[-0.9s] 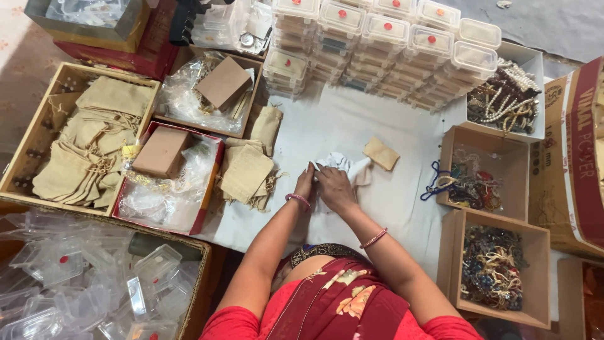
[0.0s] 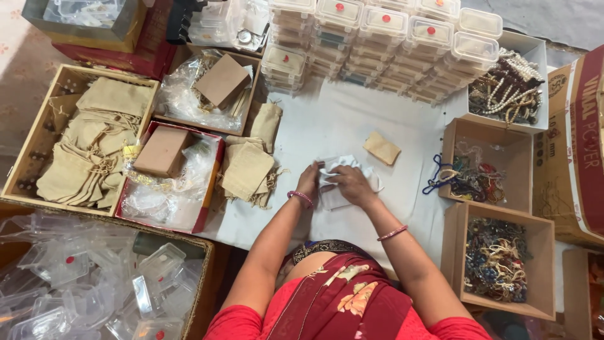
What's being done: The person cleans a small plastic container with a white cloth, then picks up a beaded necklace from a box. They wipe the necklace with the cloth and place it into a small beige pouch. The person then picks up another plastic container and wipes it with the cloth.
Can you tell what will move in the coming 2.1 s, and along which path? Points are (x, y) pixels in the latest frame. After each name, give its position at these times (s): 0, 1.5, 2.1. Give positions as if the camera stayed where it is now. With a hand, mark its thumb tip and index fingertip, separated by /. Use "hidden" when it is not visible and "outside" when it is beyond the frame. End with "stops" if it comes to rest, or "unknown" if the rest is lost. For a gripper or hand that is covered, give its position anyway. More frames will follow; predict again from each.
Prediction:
white cloth: (338, 167) (338, 165) (363, 173)
left hand: (309, 159)/(325, 163) (304, 158)/(322, 168) (321, 167)/(325, 161)
right hand: (338, 180)/(328, 181) (320, 179)/(311, 166) (348, 178)/(339, 177)

